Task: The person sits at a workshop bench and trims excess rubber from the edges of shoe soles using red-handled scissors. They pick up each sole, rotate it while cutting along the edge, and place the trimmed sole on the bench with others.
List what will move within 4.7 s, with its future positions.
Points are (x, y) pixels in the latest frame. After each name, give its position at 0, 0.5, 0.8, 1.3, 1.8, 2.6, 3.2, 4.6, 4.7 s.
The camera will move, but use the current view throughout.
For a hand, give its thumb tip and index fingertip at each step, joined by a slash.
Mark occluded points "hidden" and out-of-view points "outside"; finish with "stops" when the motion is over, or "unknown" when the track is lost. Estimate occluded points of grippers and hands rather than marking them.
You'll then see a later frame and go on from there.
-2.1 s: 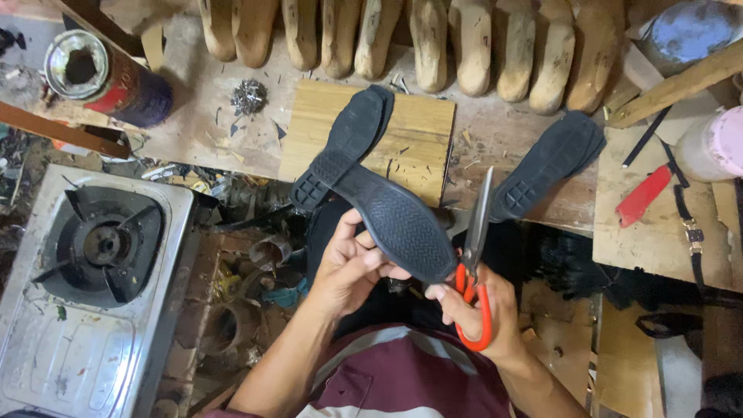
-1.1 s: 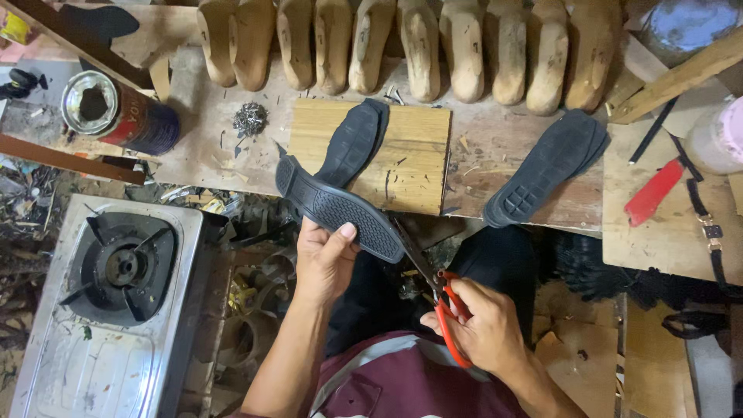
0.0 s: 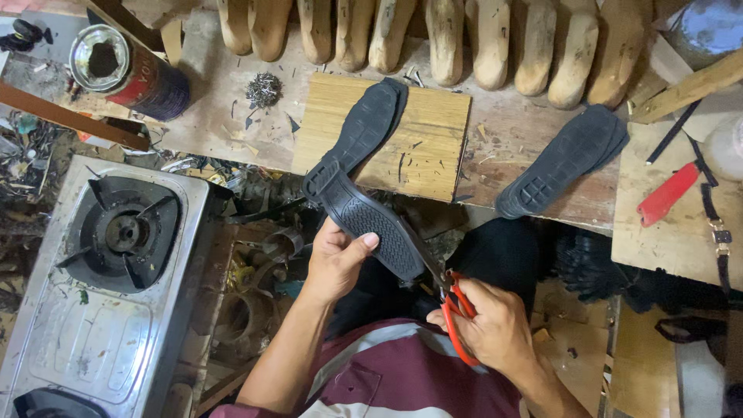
red-handled scissors: (445, 287) (448, 287) (452, 290) (449, 292) (443, 273) (471, 297) (468, 298) (470, 258) (480, 249)
black rubber shoe sole: (362, 221) (370, 227) (371, 230) (401, 244) (409, 250) (393, 253) (391, 265) (403, 281) (408, 280)
left hand: (373, 238)/(368, 211) (382, 252)/(381, 224) (382, 257)/(384, 229) (365, 210)/(378, 199) (390, 245)/(402, 223) (382, 258)/(400, 229) (386, 272)/(397, 246) (393, 234)/(431, 248) (401, 224)/(437, 239)
right hand: (430, 314)/(451, 289) (433, 316)/(456, 297) (439, 319)/(462, 306) (433, 308)/(457, 309) (422, 298)/(450, 267) (461, 335)/(484, 305) (459, 339)/(478, 299) (471, 287)/(477, 276) (475, 274)/(487, 260)

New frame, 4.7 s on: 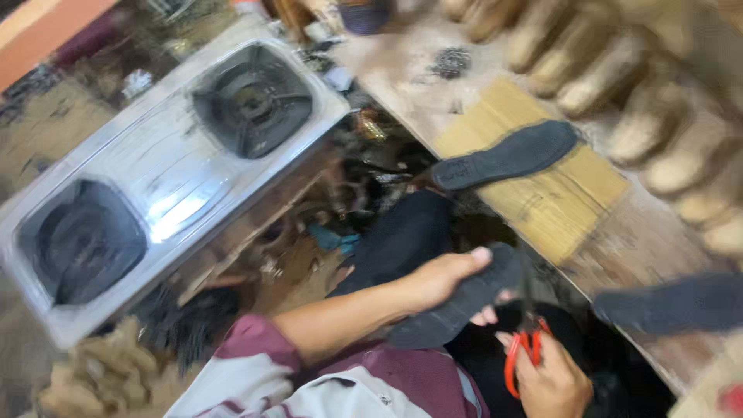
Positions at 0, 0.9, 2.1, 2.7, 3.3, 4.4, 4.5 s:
red-handled scissors: (528, 319) (461, 322) (455, 305) (440, 307) (452, 295) (468, 325) (466, 330)
black rubber shoe sole: (455, 302) (550, 283) (688, 302) stops
black rubber shoe sole: (505, 158) (505, 158) (505, 158) (502, 157) (501, 159) (438, 208) (438, 215)
left hand: (483, 252)/(504, 286) (555, 319)/(561, 260) (543, 239)/(554, 204) (465, 179)/(475, 152) (474, 181)/(482, 157) (431, 236)/(437, 206) (430, 238)/(434, 207)
right hand: (509, 337)/(529, 333) (449, 298)/(456, 302) (444, 303)/(455, 314) (427, 308)/(444, 316) (440, 294)/(453, 308) (452, 344)/(464, 326) (447, 354)/(463, 332)

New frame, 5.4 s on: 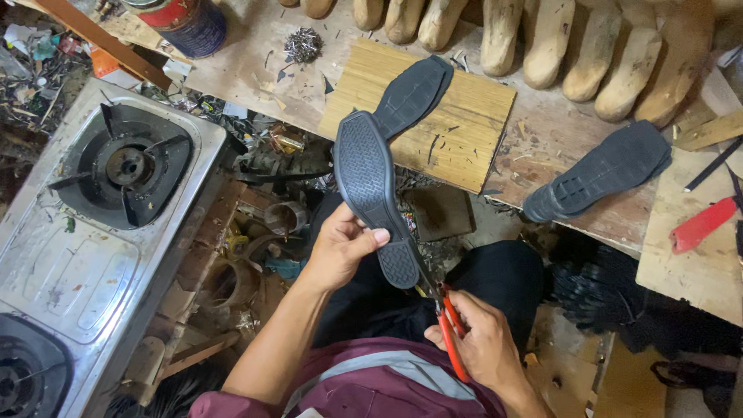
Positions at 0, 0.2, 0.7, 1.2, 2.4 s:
red-handled scissors: (438, 297) (440, 298) (441, 298) (451, 306) (462, 344)
black rubber shoe sole: (375, 200) (382, 211) (380, 205) (393, 215) (428, 241)
left hand: (386, 236)/(386, 201) (389, 243)/(391, 209) (393, 239)/(393, 214) (391, 228)/(400, 213) (427, 252)/(433, 229)
right hand: (432, 328)/(441, 306) (430, 327)/(441, 316) (430, 327)/(445, 315) (439, 329)/(439, 312) (447, 317)/(435, 303)

